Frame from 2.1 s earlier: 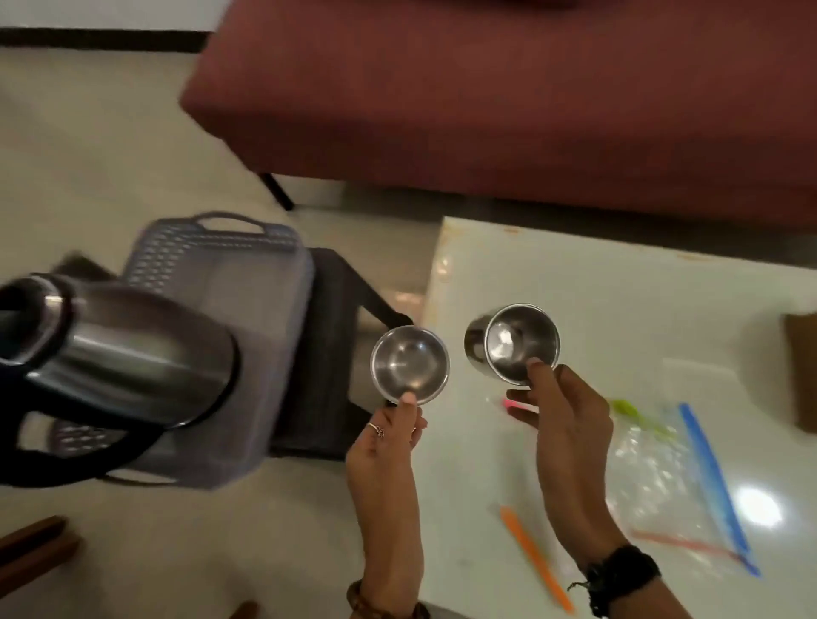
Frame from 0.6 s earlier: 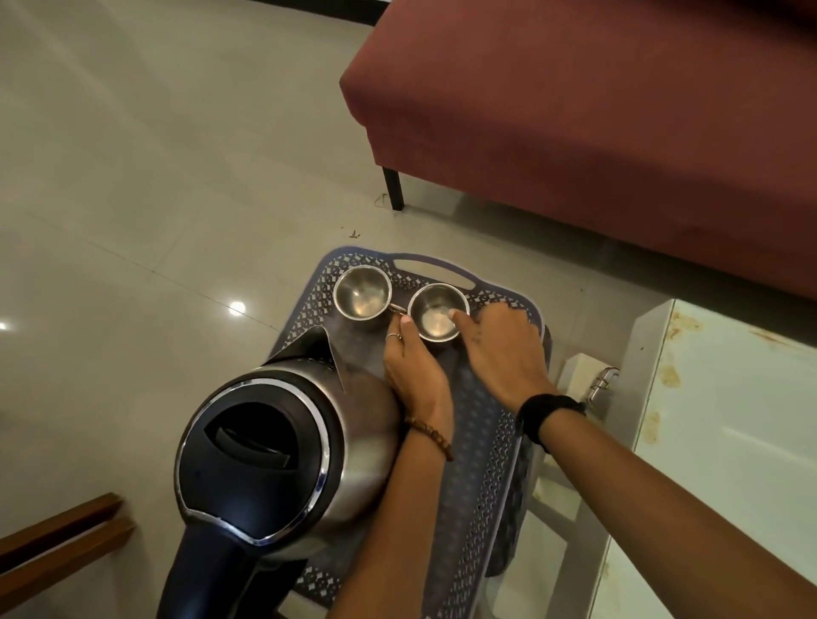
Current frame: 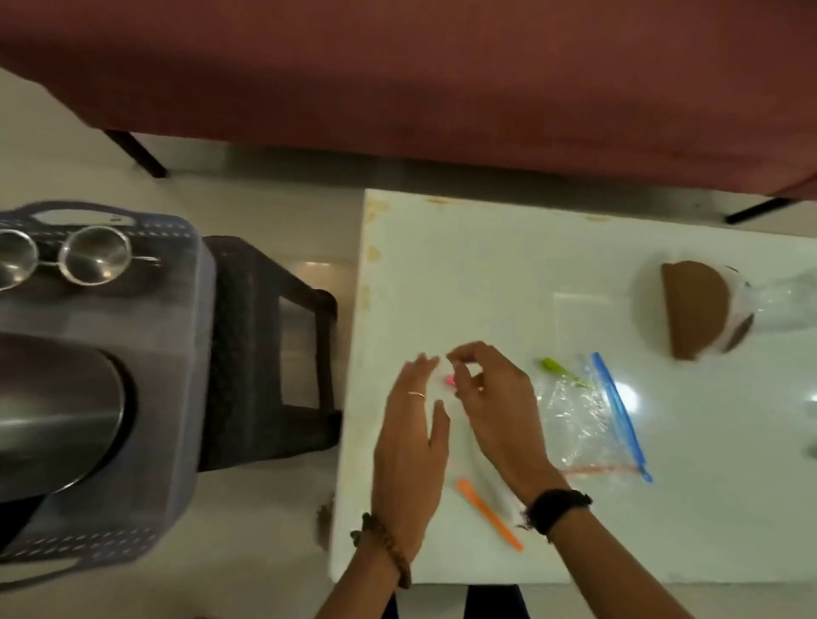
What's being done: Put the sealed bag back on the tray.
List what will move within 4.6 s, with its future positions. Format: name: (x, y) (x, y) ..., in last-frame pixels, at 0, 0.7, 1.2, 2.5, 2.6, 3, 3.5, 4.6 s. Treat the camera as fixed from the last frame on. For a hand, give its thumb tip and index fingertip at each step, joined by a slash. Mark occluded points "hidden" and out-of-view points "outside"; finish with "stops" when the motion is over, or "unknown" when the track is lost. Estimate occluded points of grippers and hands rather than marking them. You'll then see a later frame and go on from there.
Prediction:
clear zip bag with blue seal: (568, 428) (538, 434) (581, 418) (500, 396) (481, 386) (351, 347) (71, 229) (58, 280)
left hand: (443, 396)/(442, 347) (632, 491)/(626, 425) (673, 435)/(650, 422) (398, 328)/(419, 349) (382, 322)/(402, 340) (176, 388)/(217, 374) (129, 360)/(4, 322) (155, 349)/(137, 309)
right hand: (458, 362)/(447, 357) (652, 445)/(655, 438) (675, 408)/(668, 393) (629, 488)/(623, 410) (547, 496)/(538, 426) (428, 384)/(384, 380) (96, 303)/(57, 290) (173, 295)/(158, 289)

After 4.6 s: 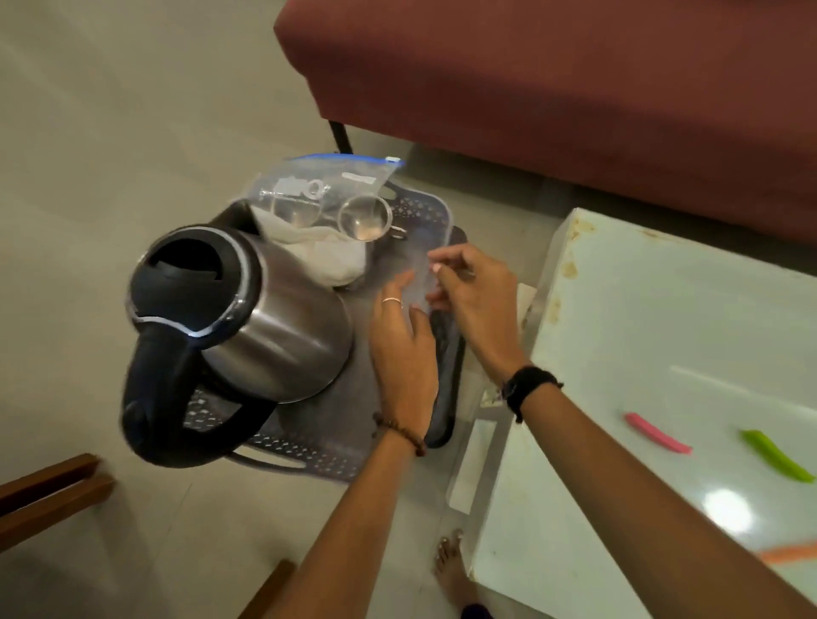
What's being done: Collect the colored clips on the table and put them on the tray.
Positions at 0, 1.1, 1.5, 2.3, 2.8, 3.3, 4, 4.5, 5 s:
pink bag clip: (657, 433) (665, 448) (550, 445) (358, 392) stops
green bag clip: (777, 456) (748, 458) (611, 434) (379, 371) stops
orange bag clip: (651, 577) (651, 577) (651, 577) (651, 577) (648, 578) (670, 564) (355, 353) (367, 392) (367, 392)
orange bag clip: (788, 554) (788, 554) (788, 554) (788, 554) (805, 563) (750, 533) (389, 383) hidden hidden
left hand: (418, 306)/(414, 267) (654, 458)/(682, 451) (576, 432)/(556, 405) (379, 392)/(385, 379) (684, 593)/(728, 570) (691, 571)/(685, 568) (351, 370)/(352, 356) (471, 391)/(471, 382) outside
right hand: (441, 263)/(431, 255) (797, 490)/(783, 474) (639, 479)/(645, 453) (415, 381)/(420, 365) outside (798, 563)/(793, 558) (404, 367)/(397, 364) (510, 393)/(503, 387) outside

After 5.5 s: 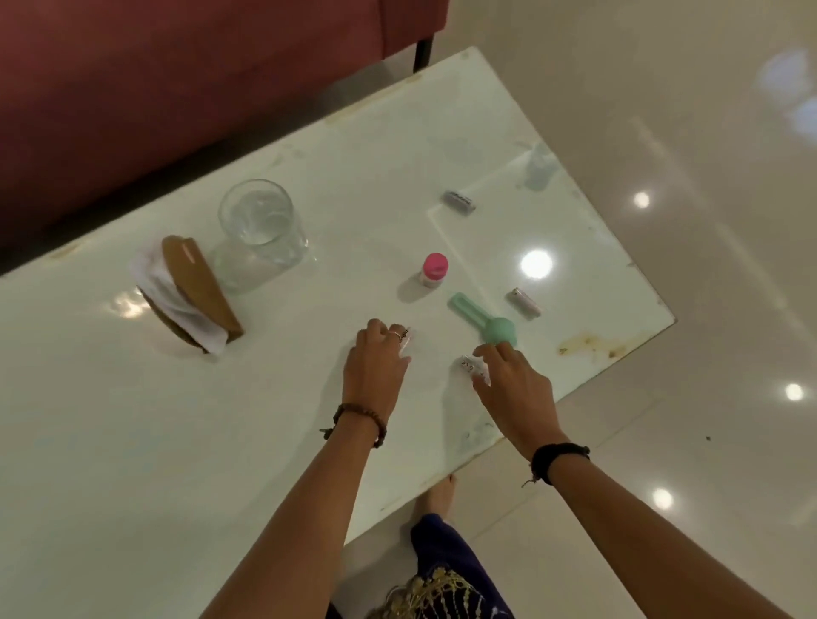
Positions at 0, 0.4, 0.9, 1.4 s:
small white clip: (403, 340) (340, 368) outside outside
small white patterned clip: (475, 369) (374, 393) outside outside
left hand: (407, 352)/(402, 323) (339, 375)/(338, 364) outside outside
right hand: (481, 369)/(478, 354) (389, 385)/(391, 374) outside outside

